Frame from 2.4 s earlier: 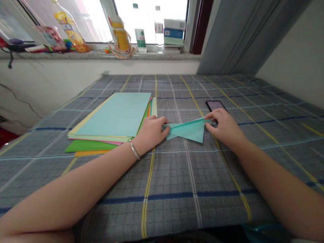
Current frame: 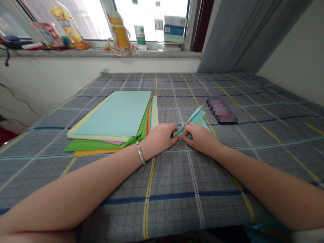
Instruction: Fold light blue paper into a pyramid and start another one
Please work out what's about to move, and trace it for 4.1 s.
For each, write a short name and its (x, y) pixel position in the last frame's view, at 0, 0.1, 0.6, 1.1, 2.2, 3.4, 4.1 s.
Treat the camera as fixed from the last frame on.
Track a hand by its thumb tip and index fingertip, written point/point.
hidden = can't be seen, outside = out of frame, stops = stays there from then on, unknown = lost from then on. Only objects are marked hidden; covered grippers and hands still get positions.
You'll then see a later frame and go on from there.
left hand: (179, 137)/(176, 134) (178, 137)/(177, 133) (174, 137)/(182, 131) (172, 140)/(179, 139) (170, 142)/(172, 144) stops
right hand: (183, 136)/(187, 138) (183, 135)/(187, 138) (186, 136)/(183, 140) (186, 139)/(184, 141) (186, 139)/(183, 140) (195, 138)/(189, 141) (195, 139)/(193, 141)

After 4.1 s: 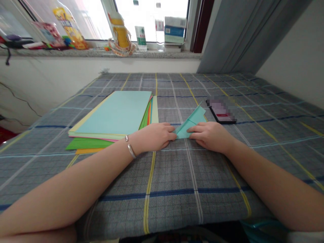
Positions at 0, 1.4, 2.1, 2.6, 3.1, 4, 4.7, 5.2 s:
folded light blue paper: (191, 124) (184, 116) (176, 117) (175, 119) (175, 119) (182, 117) (179, 124) (177, 125)
left hand: (172, 141)/(171, 142) (181, 137)/(186, 120) (173, 128)/(175, 123) (168, 127)/(172, 122) (169, 126)/(175, 122) (183, 136)/(190, 135) (182, 139)/(186, 137) (175, 137)/(182, 140)
right hand: (195, 138)/(192, 140) (187, 130)/(187, 127) (187, 134)/(181, 126) (187, 134)/(181, 124) (186, 134)/(180, 122) (190, 130)/(189, 124) (189, 130)/(185, 126) (188, 147)/(188, 138)

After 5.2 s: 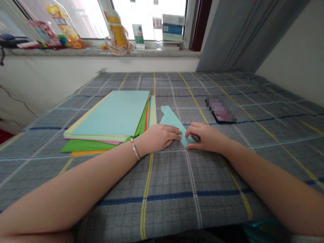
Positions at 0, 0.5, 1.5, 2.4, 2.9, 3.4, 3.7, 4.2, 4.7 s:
folded light blue paper: (176, 125) (173, 124) (172, 123) (171, 122) (172, 123) (173, 123) (173, 123) (173, 122) (172, 110)
left hand: (174, 138)/(180, 140) (173, 137)/(177, 139) (177, 142)/(185, 139) (182, 149)/(187, 142) (182, 147)/(185, 142) (177, 144)/(181, 141) (176, 143)/(179, 142) (175, 137)/(176, 139) (171, 119)/(168, 100)
right hand: (187, 148)/(187, 139) (184, 140)/(188, 139) (190, 134)/(191, 134) (194, 143)/(190, 144) (197, 143)/(194, 146) (201, 144)/(199, 148) (199, 141)/(200, 146) (183, 137)/(191, 136) (186, 127)/(190, 130)

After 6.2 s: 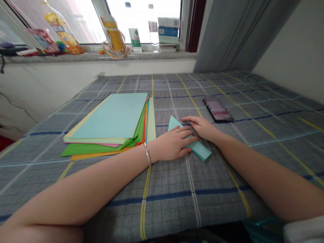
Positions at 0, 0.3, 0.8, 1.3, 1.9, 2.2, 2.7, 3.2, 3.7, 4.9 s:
folded light blue paper: (187, 138) (176, 128) (174, 127) stops
left hand: (191, 150)/(199, 139) (181, 138)/(186, 128) (182, 135)/(184, 130) (181, 132)/(184, 130) (180, 133)/(184, 135) (180, 134)/(184, 136) (180, 135)/(183, 135) (180, 136)/(183, 135) (181, 137)/(184, 134) (182, 138)/(186, 136)
right hand: (190, 122)/(181, 121) (191, 128)/(183, 124) (189, 141)/(181, 132) (192, 133)/(185, 128) (196, 143)/(190, 141) (194, 143)/(187, 137) (187, 138)/(182, 133) (185, 135)/(185, 134) (185, 132)/(186, 126) (191, 134)/(190, 130)

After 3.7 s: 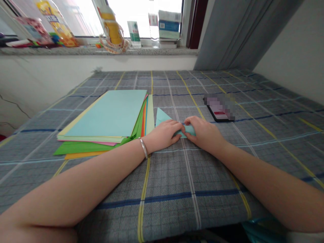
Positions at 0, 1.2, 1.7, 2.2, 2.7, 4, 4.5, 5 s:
folded light blue paper: (173, 124) (172, 124) (172, 124) (172, 125) (172, 125) (177, 120) (179, 116) (188, 123)
left hand: (180, 136)/(184, 134) (182, 137)/(186, 135) (182, 137)/(184, 136) (181, 139)/(182, 140) (178, 137)/(185, 138) (174, 127)/(178, 110) (172, 121)/(172, 114) (175, 129)/(181, 125)
right hand: (185, 131)/(186, 125) (191, 133)/(190, 129) (196, 134)/(189, 127) (200, 136)/(191, 132) (189, 135)/(190, 132) (186, 130)/(191, 130) (186, 136)/(182, 140) (185, 139)/(181, 142)

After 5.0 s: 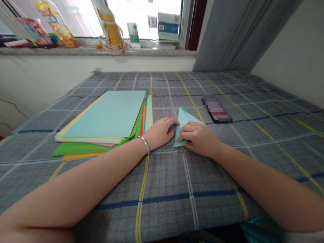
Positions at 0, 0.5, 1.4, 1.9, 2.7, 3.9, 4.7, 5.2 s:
left hand: (174, 130)/(179, 126) (175, 147)/(182, 129) (181, 147)/(182, 129) (179, 147)/(185, 139) (173, 144)/(179, 150) (171, 146)/(180, 147) (171, 145)/(175, 150) (175, 134)/(176, 128)
right hand: (183, 140)/(180, 143) (181, 146)/(183, 146) (179, 140)/(184, 138) (183, 136)/(185, 134) (183, 136)/(185, 135) (181, 143)/(180, 132) (188, 138)/(184, 129) (194, 133)/(191, 121)

